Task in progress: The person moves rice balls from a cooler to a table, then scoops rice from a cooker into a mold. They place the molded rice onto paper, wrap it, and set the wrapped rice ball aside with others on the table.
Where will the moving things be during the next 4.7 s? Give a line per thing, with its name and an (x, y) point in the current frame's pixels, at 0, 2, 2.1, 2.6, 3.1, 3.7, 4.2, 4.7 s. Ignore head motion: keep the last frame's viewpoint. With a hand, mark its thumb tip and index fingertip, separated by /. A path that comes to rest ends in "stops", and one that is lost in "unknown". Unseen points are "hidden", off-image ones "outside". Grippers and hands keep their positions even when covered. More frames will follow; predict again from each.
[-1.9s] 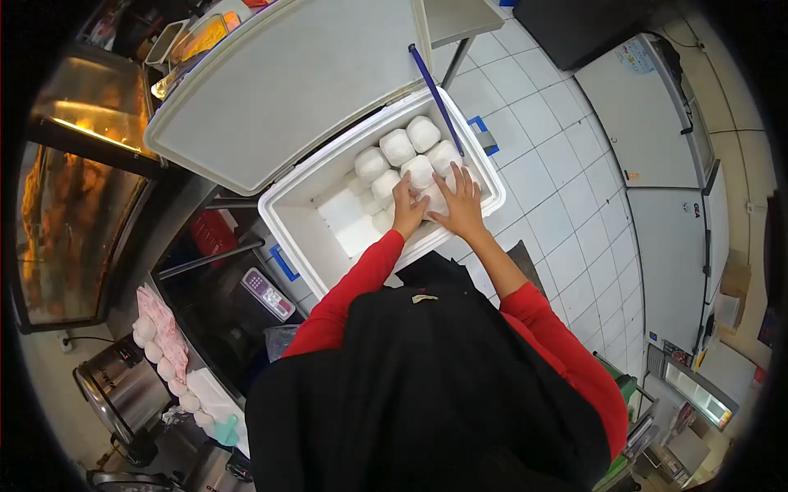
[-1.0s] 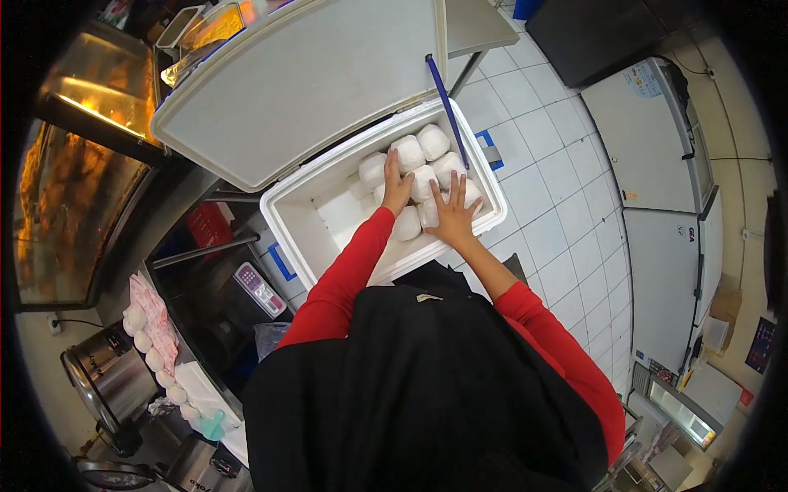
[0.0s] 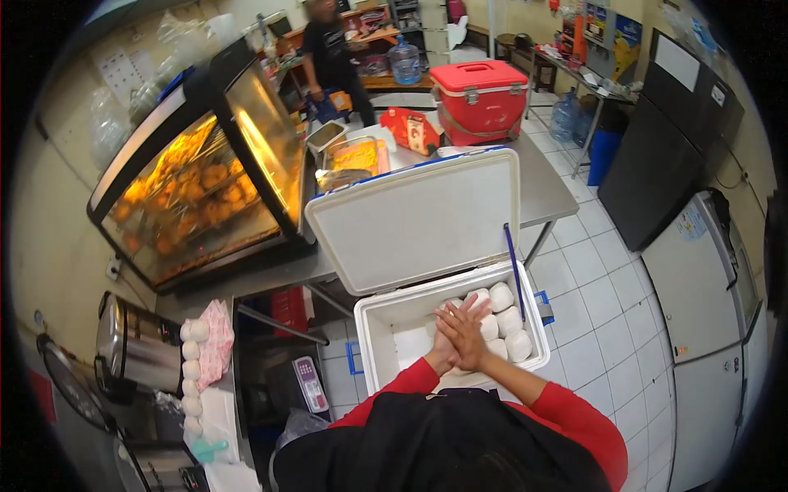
teal rice mold scoop: (206, 450) (206, 450) (206, 450) (203, 449) (134, 428) outside (130, 450) (213, 449)
white slotted rice paddle: hidden hidden hidden (168, 476) (168, 476) (148, 463) (127, 446) (202, 443)

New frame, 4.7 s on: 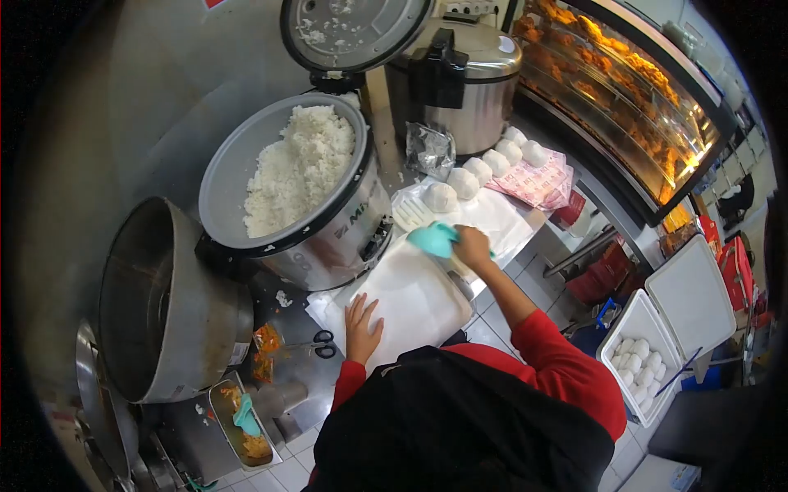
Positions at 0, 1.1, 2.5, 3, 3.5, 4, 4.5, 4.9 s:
teal rice mold scoop: (437, 240) (286, 216) (283, 224) (290, 204) (262, 132) (226, 140) (228, 148) (218, 156)
white slotted rice paddle: (415, 218) hidden (423, 233) (423, 233) (423, 233) (422, 226) (421, 221) (414, 124)
molded rice portion: hidden hidden hidden (286, 214) (233, 121) (220, 119) (223, 130) (210, 138)
left hand: (381, 320)/(375, 304) (243, 275)/(217, 275) (237, 273)/(215, 274) (232, 275)/(211, 274) (256, 152)/(263, 156) (237, 148)/(244, 137) (232, 160)/(241, 154) (208, 173)/(227, 157)
right hand: (455, 242)/(456, 231) (279, 193)/(293, 184) (274, 218)/(298, 211) (281, 189)/(308, 184) (260, 150)/(260, 163) (431, 252)/(433, 227) (434, 244)/(430, 225) (444, 174)/(428, 160)

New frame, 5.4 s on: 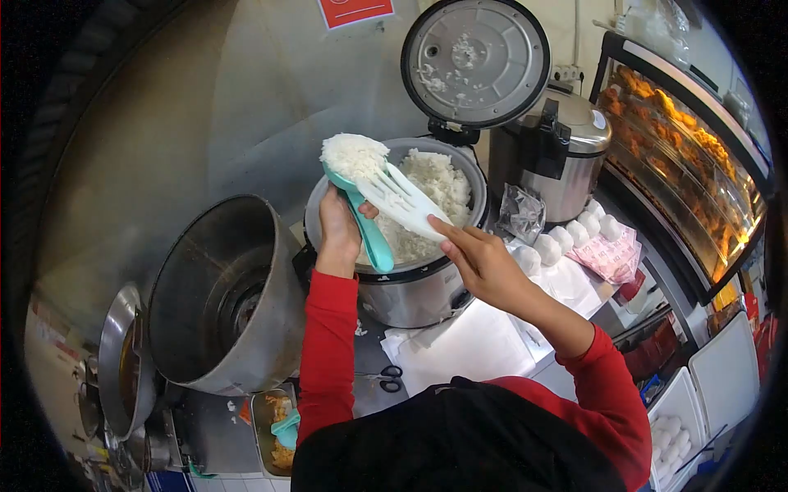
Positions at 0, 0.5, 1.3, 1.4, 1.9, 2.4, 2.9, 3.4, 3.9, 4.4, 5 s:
teal rice mold scoop: (351, 181) (352, 185) (360, 182) (351, 183) (360, 195) (361, 189) (382, 198) (340, 209) (423, 324) (486, 338) (523, 300)
white slotted rice paddle: (405, 203) (387, 185) (381, 154) (378, 167) (382, 171) (384, 125) (387, 139) (385, 162) (409, 194) (439, 237) (439, 237)
molded rice portion: (353, 155) (354, 156) (360, 159) (350, 157) (356, 165) (362, 173) (384, 182) (339, 194) (408, 312) (445, 337) (474, 356)
left hand: (331, 176)/(361, 173) (335, 180)/(357, 177) (342, 173)/(369, 173) (338, 170)/(365, 169) (356, 176)/(375, 178) (362, 198)/(374, 189) (379, 209)/(402, 202) (341, 224)/(360, 211) (429, 330)/(439, 312) (471, 391)/(445, 365) (459, 410)/(463, 403)
right hand: (446, 246)/(433, 218) (420, 224)/(412, 201) (395, 182)/(392, 168) (396, 195)/(393, 179) (392, 198)/(394, 191) (406, 139)/(415, 142) (404, 145)/(409, 144) (396, 169)/(414, 173) (474, 328)/(449, 334) (511, 364)/(509, 337) (538, 317)/(539, 308)

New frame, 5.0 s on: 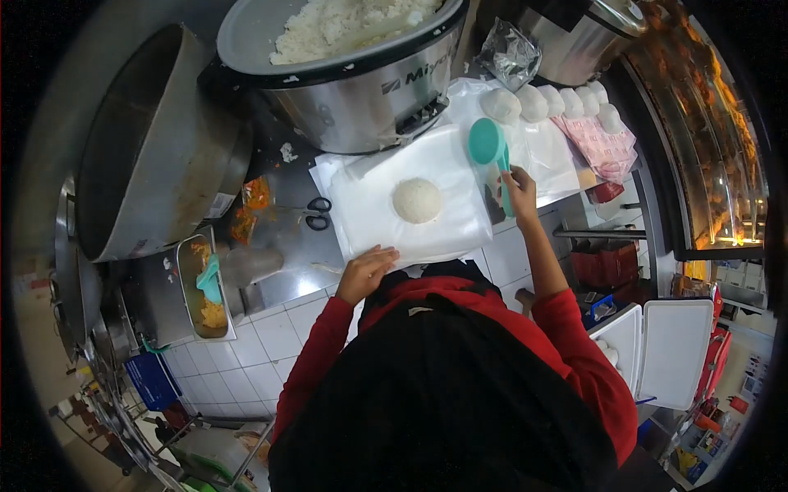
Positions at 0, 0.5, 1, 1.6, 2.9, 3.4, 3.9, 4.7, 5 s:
white wrapping paper sheet: (412, 207) (416, 214) (412, 202) (422, 201) (449, 223) (431, 217) (427, 219) (431, 224) (458, 224)
molded rice portion: (417, 200) (417, 200) (417, 200) hidden hidden (425, 214) (422, 216) (428, 224) (454, 224)
left hand: (391, 264)/(396, 256) (383, 243)/(379, 239) (361, 235)/(361, 232) (434, 246)/(451, 227) (420, 221)/(434, 205) (383, 228)/(382, 207) (391, 223)/(386, 207) (410, 239)/(406, 211) (417, 237)/(423, 234)
right hand: (504, 173)/(508, 164) (466, 226)/(463, 218) (473, 188)/(473, 194) (424, 183)/(412, 165) (438, 211)/(437, 200) (450, 232)/(449, 216) (439, 206)/(441, 197) (410, 239)/(438, 203) (439, 232)/(420, 209)

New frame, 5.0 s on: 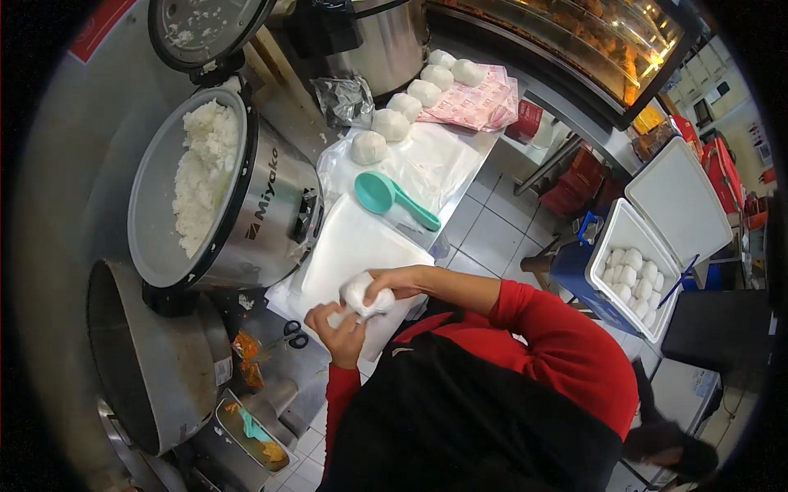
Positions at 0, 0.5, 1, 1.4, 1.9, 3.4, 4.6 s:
white wrapping paper sheet: (366, 295) (427, 179) (456, 79) (448, 82) hidden hidden hidden
molded rice portion: (366, 295) (426, 180) (456, 79) (448, 82) hidden hidden hidden
left hand: (358, 316)/(356, 314) (373, 276)/(340, 263) (368, 272)/(345, 260) (365, 275)/(342, 263) (357, 314)/(345, 304) unknown
right hand: (365, 305)/(347, 293) (417, 198)/(423, 170) (451, 93)/(462, 70) (399, 207)/(395, 176) (393, 188)/(393, 173) (385, 187)/(395, 171) (201, 195)/(191, 189)

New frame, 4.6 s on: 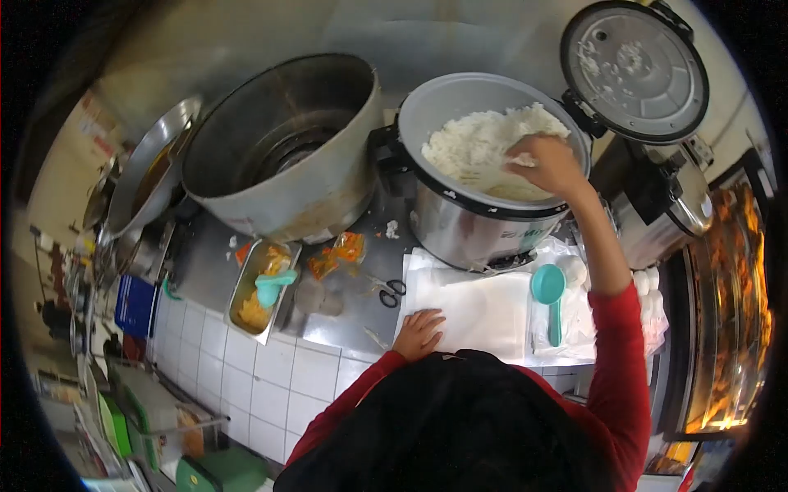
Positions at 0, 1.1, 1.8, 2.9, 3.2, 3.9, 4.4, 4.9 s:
teal rice mold scoop: (549, 290) (549, 290) (548, 285) (484, 109) (485, 118) (479, 131) (463, 174) (484, 180)
white slotted rice paddle: (499, 187) (562, 265) (554, 265) stops
left hand: (440, 335)/(443, 320) (435, 332)/(438, 321) (449, 344)/(451, 320) (405, 198)/(383, 174) (399, 186)/(383, 181) stops
right hand: (521, 174)/(519, 159) (569, 283)/(573, 276) (553, 305)/(562, 296) (488, 101)/(502, 104) (486, 108)/(495, 109) (480, 119)/(508, 128) (464, 161)/(494, 170) (482, 167)/(523, 186)

